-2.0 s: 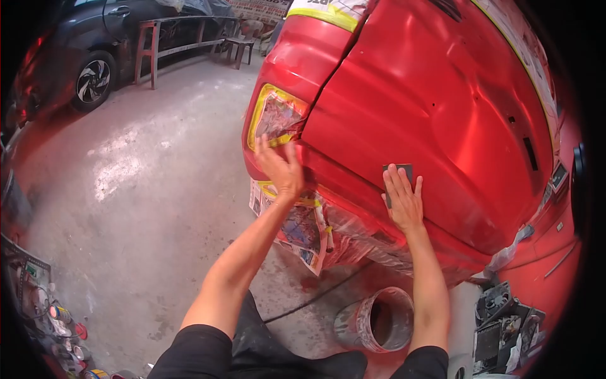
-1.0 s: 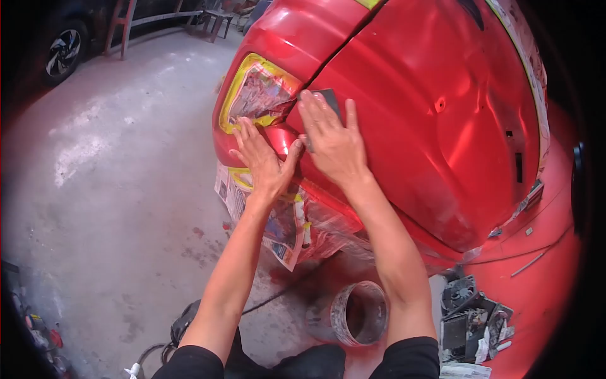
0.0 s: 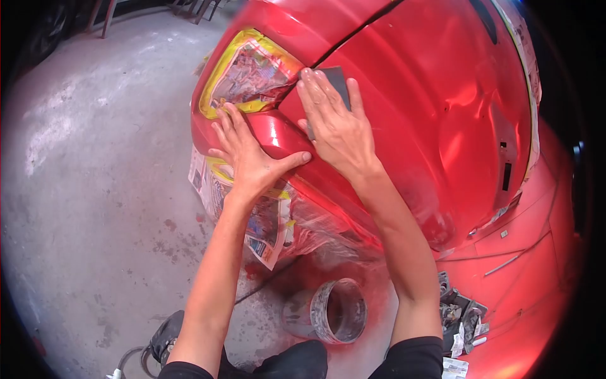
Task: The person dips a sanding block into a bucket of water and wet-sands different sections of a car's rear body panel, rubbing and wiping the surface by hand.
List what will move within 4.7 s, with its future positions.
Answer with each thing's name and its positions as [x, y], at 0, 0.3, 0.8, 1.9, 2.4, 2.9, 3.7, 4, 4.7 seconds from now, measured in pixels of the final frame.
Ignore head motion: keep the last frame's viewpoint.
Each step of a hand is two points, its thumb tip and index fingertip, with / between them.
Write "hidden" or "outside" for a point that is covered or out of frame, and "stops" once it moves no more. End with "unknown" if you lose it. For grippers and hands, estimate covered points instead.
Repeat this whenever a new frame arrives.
dark gray sanding block: [327, 97] [339, 107] [334, 96] [342, 132] [314, 117] [322, 126] [316, 115] [312, 117] [311, 112]
left hand: [308, 158]/[227, 106] [308, 159]/[228, 105] [308, 159]/[227, 105] [274, 125]/[224, 104] [268, 124]/[226, 105] [265, 125]/[227, 105] unknown
right hand: [310, 123]/[306, 85] [311, 130]/[312, 92] [318, 125]/[318, 88] [321, 151]/[318, 120] [308, 142]/[290, 116] [319, 151]/[301, 125] [323, 137]/[303, 108] [310, 144]/[290, 118] [308, 135]/[292, 108]

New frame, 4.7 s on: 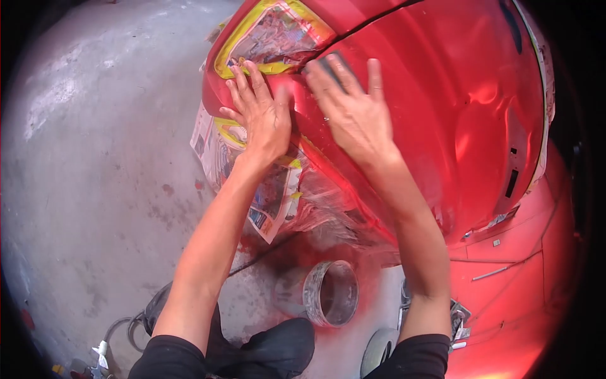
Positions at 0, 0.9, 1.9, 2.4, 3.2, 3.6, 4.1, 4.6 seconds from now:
dark gray sanding block: [336, 81] [335, 84] [333, 85] [354, 91] [367, 76] [376, 82] [384, 94] [357, 71]
right hand: [330, 103]/[317, 74] [327, 113]/[311, 81] [326, 113]/[308, 84] [331, 112]/[337, 78] [343, 100]/[343, 62] [349, 101]/[352, 62] [348, 105]/[357, 68] [328, 93]/[337, 56]

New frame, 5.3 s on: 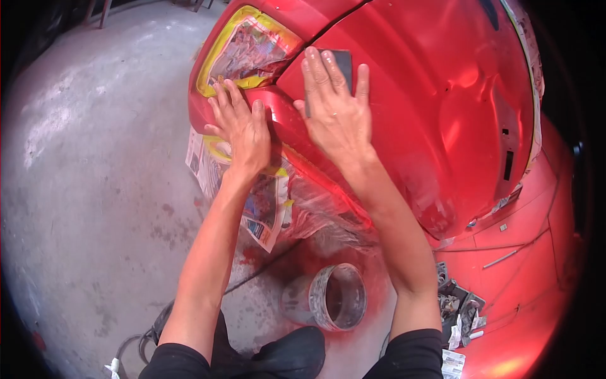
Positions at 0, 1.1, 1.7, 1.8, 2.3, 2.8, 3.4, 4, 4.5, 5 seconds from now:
dark gray sanding block: [329, 80] [359, 135] [335, 85] [336, 85] [353, 97] [329, 75] [364, 106] [326, 79] [317, 93] [338, 119]
right hand: [300, 99]/[307, 61] [333, 155]/[342, 118] [302, 107]/[309, 67] [311, 111]/[318, 70] [318, 115]/[327, 74] [302, 97]/[303, 58] [326, 118]/[336, 77] [294, 104]/[298, 65] [296, 119]/[295, 81] [332, 139]/[314, 113]

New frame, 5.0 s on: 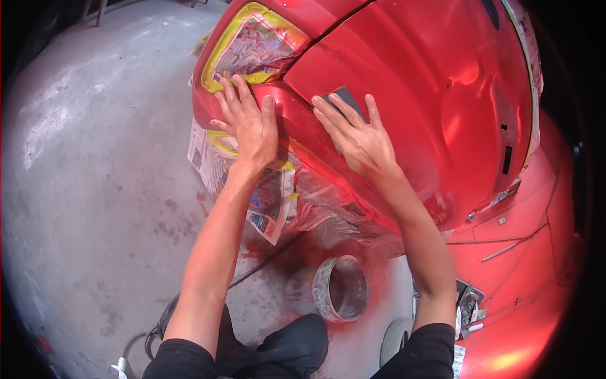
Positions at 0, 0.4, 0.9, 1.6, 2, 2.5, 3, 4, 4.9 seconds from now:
dark gray sanding block: [344, 115] [392, 163] [409, 182] [352, 303] hidden hidden hidden hidden [416, 235]
left hand: [268, 98]/[235, 77] [266, 94]/[234, 76] [260, 92]/[230, 75] [337, 297]/[336, 296] [318, 305]/[314, 304] [427, 212]/[429, 209] [349, 96]/[373, 44] [347, 141]/[341, 83] [309, 139]/[304, 101]
right hand: [337, 133]/[320, 108] [373, 173]/[377, 149] [388, 190]/[400, 167] [358, 299]/[361, 296] [359, 300]/[362, 296] [357, 299]/[357, 296] [355, 296]/[351, 294] [345, 296]/[340, 299] [416, 234]/[422, 217]

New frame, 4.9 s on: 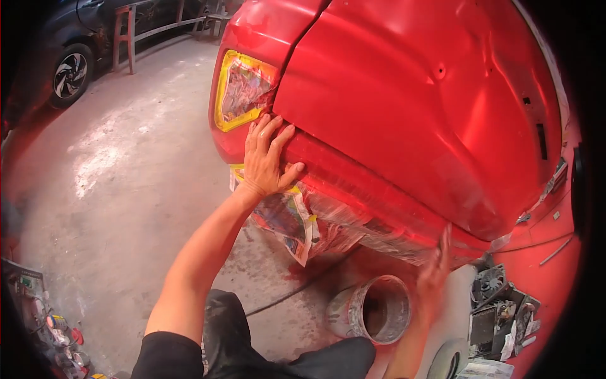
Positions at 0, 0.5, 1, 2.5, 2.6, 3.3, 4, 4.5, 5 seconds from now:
dark gray sanding block: [439, 250] [385, 123] [345, 96] [320, 100] [304, 102] [302, 108] [311, 90] [296, 115] [336, 114]
right hand: [438, 250]/[446, 229] [349, 139]/[356, 102] [310, 120]/[318, 81] [300, 132]/[291, 97] [295, 133]/[284, 100] [304, 128]/[286, 96] [307, 116]/[287, 85] [298, 141]/[276, 119] [333, 140]/[310, 112]

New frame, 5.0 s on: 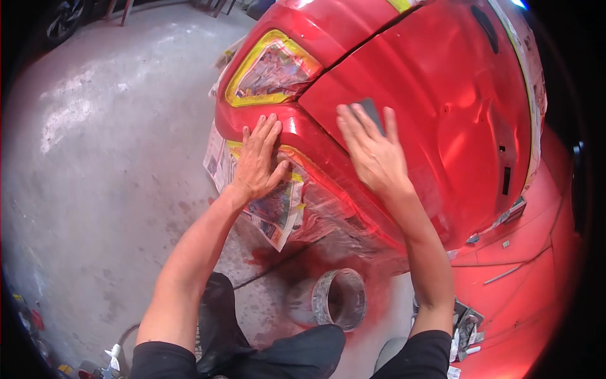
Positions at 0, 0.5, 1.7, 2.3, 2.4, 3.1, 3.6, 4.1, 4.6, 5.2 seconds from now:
dark gray sanding block: [365, 123] [332, 111] [332, 127] [394, 159] [373, 126] [362, 291] hidden hidden hidden hidden
left hand: [284, 159]/[279, 121] [283, 159]/[279, 123] [282, 160]/[277, 122] [286, 162]/[280, 122] [289, 163]/[284, 123] [415, 158]/[440, 129] [418, 163]/[439, 136] [414, 160]/[433, 132] [406, 155]/[422, 125] [401, 155]/[418, 126]
right hand: [355, 143]/[342, 115] [330, 134]/[311, 108] [314, 154]/[312, 123] [363, 168]/[380, 141] [343, 143]/[359, 109] [359, 296]/[367, 289] [313, 294]/[320, 290] [322, 289]/[325, 289] [333, 289]/[338, 280] [321, 293]/[331, 287]

